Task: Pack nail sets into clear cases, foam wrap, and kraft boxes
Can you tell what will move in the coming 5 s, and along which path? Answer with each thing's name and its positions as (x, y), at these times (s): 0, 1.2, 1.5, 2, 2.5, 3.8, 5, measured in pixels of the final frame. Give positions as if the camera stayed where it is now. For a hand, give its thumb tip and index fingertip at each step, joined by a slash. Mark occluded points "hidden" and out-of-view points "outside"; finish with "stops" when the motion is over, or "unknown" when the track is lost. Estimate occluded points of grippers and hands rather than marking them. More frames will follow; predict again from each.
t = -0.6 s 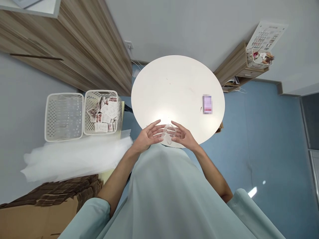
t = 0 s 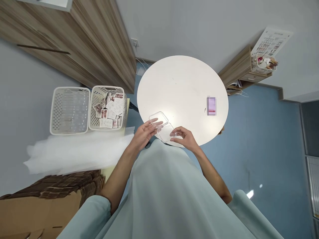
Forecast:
clear plastic hinged case: (162, 127) (128, 134) (141, 130) (167, 126) (174, 127) (158, 132) (160, 129)
press-on nail set card: hidden (156, 126) (161, 127) (169, 131) (174, 134) (159, 134) (160, 130)
left hand: (156, 123)/(159, 119) (124, 134)/(126, 130) (138, 130)/(140, 125) (163, 126)/(165, 122) (170, 125)/(172, 121) (150, 123)/(155, 121) (157, 134)/(154, 130)
right hand: (170, 140)/(172, 133) (158, 129)/(159, 124) (164, 126)/(165, 124) (174, 130)/(174, 128) (179, 133)/(177, 129) (166, 132)/(166, 130) (164, 134)/(166, 137)

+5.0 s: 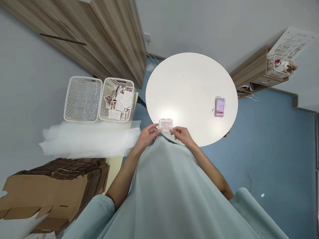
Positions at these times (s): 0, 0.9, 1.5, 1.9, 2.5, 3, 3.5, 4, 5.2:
clear plastic hinged case: (166, 125) (160, 121) (160, 121) (160, 121) (160, 121) (160, 121) (160, 121) (160, 121) (167, 121)
press-on nail set card: (166, 125) (160, 121) (160, 121) (160, 121) (160, 121) (160, 121) (160, 121) (160, 121) (167, 121)
white foam wrap sheet: hidden hidden hidden (106, 137) (103, 137) (97, 136) (144, 105) (179, 112) (184, 118)
left hand: (163, 129)/(160, 125) (158, 123)/(156, 123) (122, 134)/(119, 133) (108, 143)/(100, 141) (100, 144)/(106, 142) (89, 148)/(96, 143) (148, 128)/(150, 125) (175, 122)/(179, 120) (165, 126)/(168, 119)
right hand: (169, 129)/(171, 134) (163, 124)/(164, 127) (149, 126)/(154, 129) (124, 136)/(128, 136) (121, 139)/(125, 139) (105, 123)/(111, 119) (169, 115)/(169, 113) (192, 129)/(190, 129) (194, 133)/(192, 132)

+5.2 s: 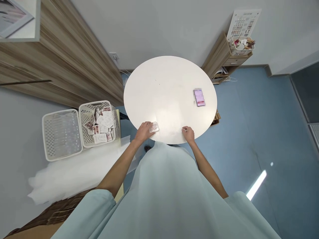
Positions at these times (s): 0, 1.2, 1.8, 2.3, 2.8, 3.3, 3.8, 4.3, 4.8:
clear plastic hinged case: (154, 127) hidden (165, 128) (165, 128) (165, 128) hidden hidden hidden hidden
white foam wrap sheet: (170, 118) (164, 117) (163, 119) (163, 119) (163, 119) (164, 119) (163, 120) (162, 119) (162, 117)
left hand: (154, 132)/(155, 125) (160, 129)/(161, 124) (159, 127)/(160, 129) (160, 129)/(160, 130) (160, 130)/(163, 126) (165, 138)/(168, 128) (164, 138)/(167, 130) (164, 131)/(162, 125) (160, 124)/(156, 122)
right hand: (183, 129)/(182, 128) (165, 134)/(162, 134) (163, 135)/(161, 136) (170, 128)/(170, 128) (168, 129)/(170, 130) (168, 129)/(170, 131) (174, 133)/(168, 128) (170, 127)/(168, 125) (167, 122)/(168, 122)

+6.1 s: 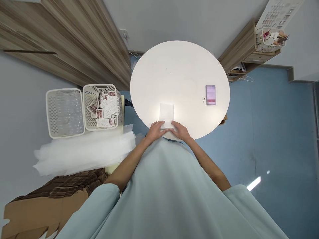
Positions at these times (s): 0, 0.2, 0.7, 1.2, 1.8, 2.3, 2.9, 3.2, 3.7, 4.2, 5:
white foam wrap sheet: (167, 118) (167, 117) (167, 113) (167, 115) (167, 121) (168, 117) (157, 120) (152, 120) stops
kraft cardboard mailer box: (42, 215) (42, 215) (42, 215) (42, 215) (42, 215) (42, 215) (42, 215) (42, 215) (42, 215) (42, 215) (42, 228)
left hand: (168, 129)/(167, 123) (166, 123)/(164, 123) (164, 119)/(162, 116) (166, 123)/(170, 119) (167, 126)/(168, 123) (165, 118)/(162, 116) (154, 123)/(153, 120) (150, 124)/(150, 121) (139, 143)/(138, 140) (92, 194)/(92, 189) (75, 211)/(86, 204)
right hand: (170, 129)/(170, 123) (171, 122)/(171, 121) (173, 118)/(174, 114) (171, 125)/(168, 120) (171, 126)/(169, 122) (173, 116)/(173, 110) (160, 126)/(159, 122) (156, 129)/(155, 123) (159, 138)/(159, 139) (137, 164)/(137, 165) (88, 212)/(81, 207)

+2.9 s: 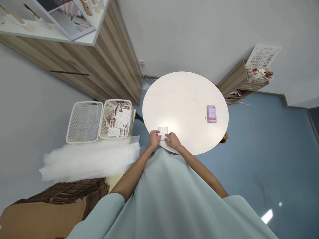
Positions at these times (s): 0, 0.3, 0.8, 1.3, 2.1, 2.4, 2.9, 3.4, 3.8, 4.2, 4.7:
kraft cardboard mailer box: (42, 222) (42, 222) (42, 222) (42, 222) (35, 238) (44, 234) outside (41, 229) (166, 142) (187, 129) (186, 129)
left hand: (160, 136)/(160, 132) (156, 136)/(156, 133) (146, 153)/(145, 151) (94, 202)/(95, 197) (70, 224)/(82, 217) (76, 223)/(86, 216) outside outside (168, 160)/(177, 153) (185, 144)/(191, 141) (175, 146)/(177, 137)
right hand: (165, 139)/(165, 135) (161, 142)/(161, 136) (165, 150)/(164, 150) (142, 174)/(142, 174) (84, 225)/(78, 219) (93, 217)/(96, 211) (92, 222)/(92, 216) (78, 216)/(98, 196) (192, 147)/(190, 150) (203, 138)/(200, 141) (201, 131)/(202, 126)

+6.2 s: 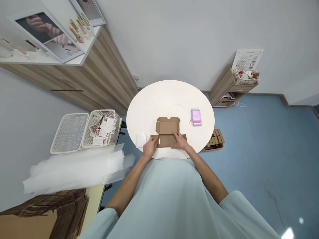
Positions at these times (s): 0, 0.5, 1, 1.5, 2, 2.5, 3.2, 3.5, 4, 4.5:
white foam wrap sheet: (141, 140) (141, 140) (141, 140) (141, 140) (141, 140) (141, 140) (141, 139) (142, 139) (160, 135) (170, 139)
left hand: (155, 143)/(157, 137) (159, 143)/(156, 144) (158, 143)/(158, 144) (158, 142)/(158, 143) (158, 142)/(159, 142) (159, 142)/(160, 143) (145, 141)/(137, 141) (145, 142)/(136, 143) (155, 137)/(155, 134) (167, 138)/(163, 134)
right hand: (171, 148)/(172, 131) (171, 148)/(172, 131) (170, 150)/(172, 131) (182, 139)/(184, 133) (181, 139)/(182, 142) (180, 139)/(180, 141) (181, 140)/(183, 144) (182, 141)/(183, 144) (172, 137)/(173, 127) (174, 137)/(174, 134)

